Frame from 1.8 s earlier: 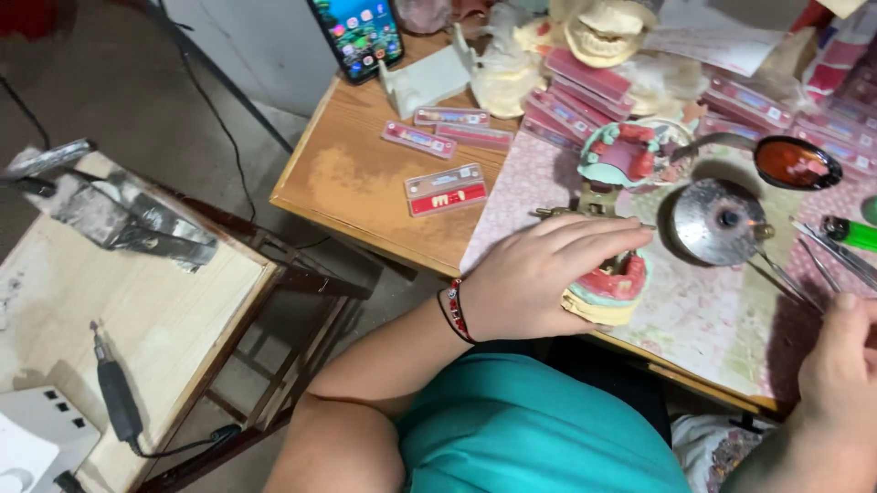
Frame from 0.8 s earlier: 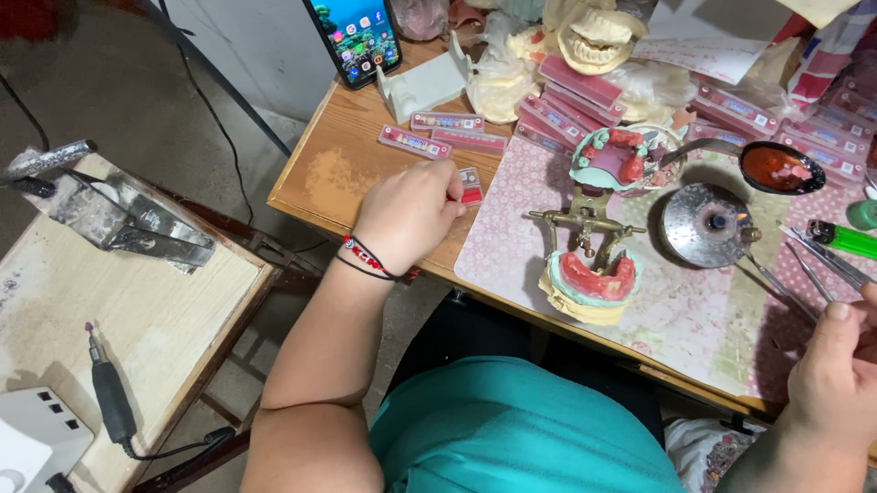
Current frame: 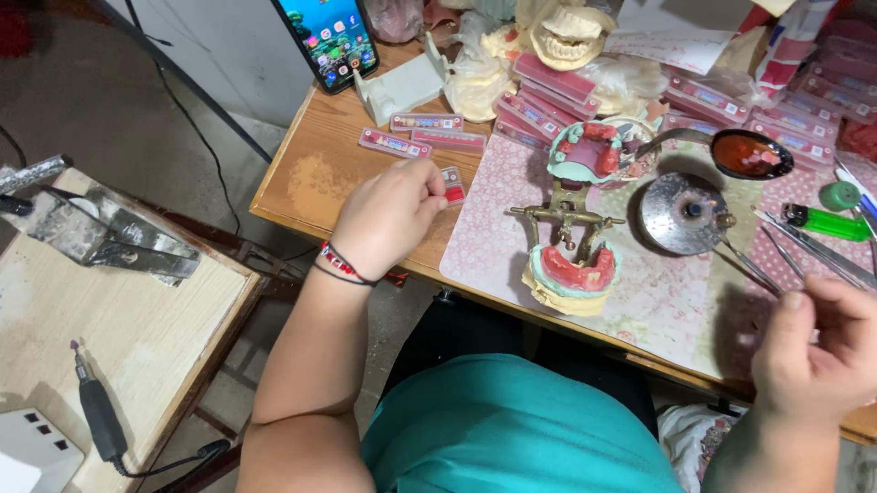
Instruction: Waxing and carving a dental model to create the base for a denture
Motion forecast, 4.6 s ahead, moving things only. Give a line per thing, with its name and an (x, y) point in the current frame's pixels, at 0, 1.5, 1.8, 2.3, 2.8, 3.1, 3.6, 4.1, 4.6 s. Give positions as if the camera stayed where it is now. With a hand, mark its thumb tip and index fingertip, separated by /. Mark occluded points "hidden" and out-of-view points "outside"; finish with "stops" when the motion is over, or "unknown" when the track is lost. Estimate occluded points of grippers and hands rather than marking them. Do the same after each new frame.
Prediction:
brass articulator with plaster and red wax dental models: (573, 219) (570, 240) stops
left hand: (440, 202)/(432, 199) (576, 346)/(589, 209) (581, 304)/(582, 199) (583, 301)/(582, 202) (585, 302)/(583, 204) (586, 303)/(583, 202) (584, 303)/(584, 204) (585, 301)/(584, 202) (576, 295)/(583, 205)
right hand: (803, 293)/(815, 283) (619, 281)/(614, 264) (609, 283)/(606, 263) (608, 280)/(605, 253) (609, 275)/(605, 266) (610, 273)/(603, 267) (607, 271)/(602, 269) (605, 271)/(605, 272) (607, 274)/(599, 264)

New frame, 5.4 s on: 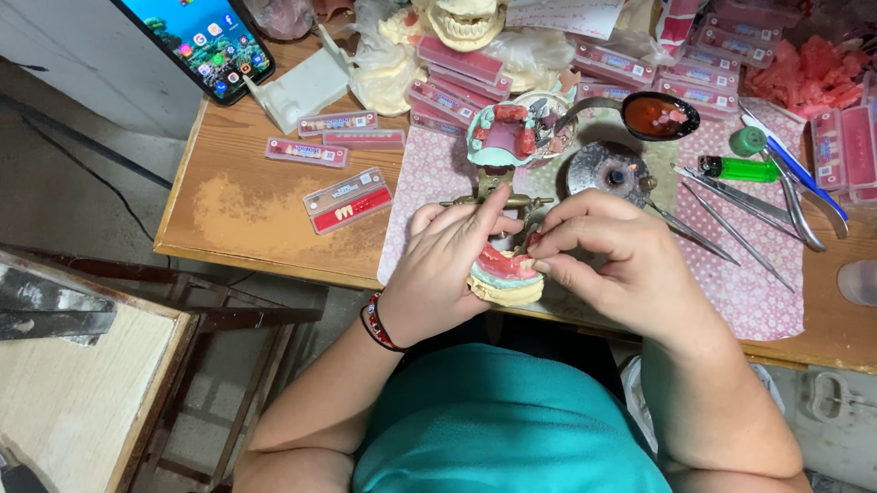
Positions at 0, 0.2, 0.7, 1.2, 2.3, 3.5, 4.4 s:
brass articulator with plaster and red wax dental models: (503, 227) (503, 227) (503, 227) (505, 227) (505, 216) (504, 253) (503, 253)
left hand: (519, 283)/(506, 193) (518, 286)/(506, 193) (515, 285)/(506, 193) (519, 282)/(506, 193) (487, 175)/(452, 96) (489, 244)/(517, 194) (489, 237)/(510, 191)
right hand: (537, 262)/(534, 256) (538, 263)/(534, 257) (544, 261)/(534, 246) (538, 262)/(537, 255) (527, 318)/(562, 215) (513, 325)/(569, 205) (504, 327)/(559, 218)

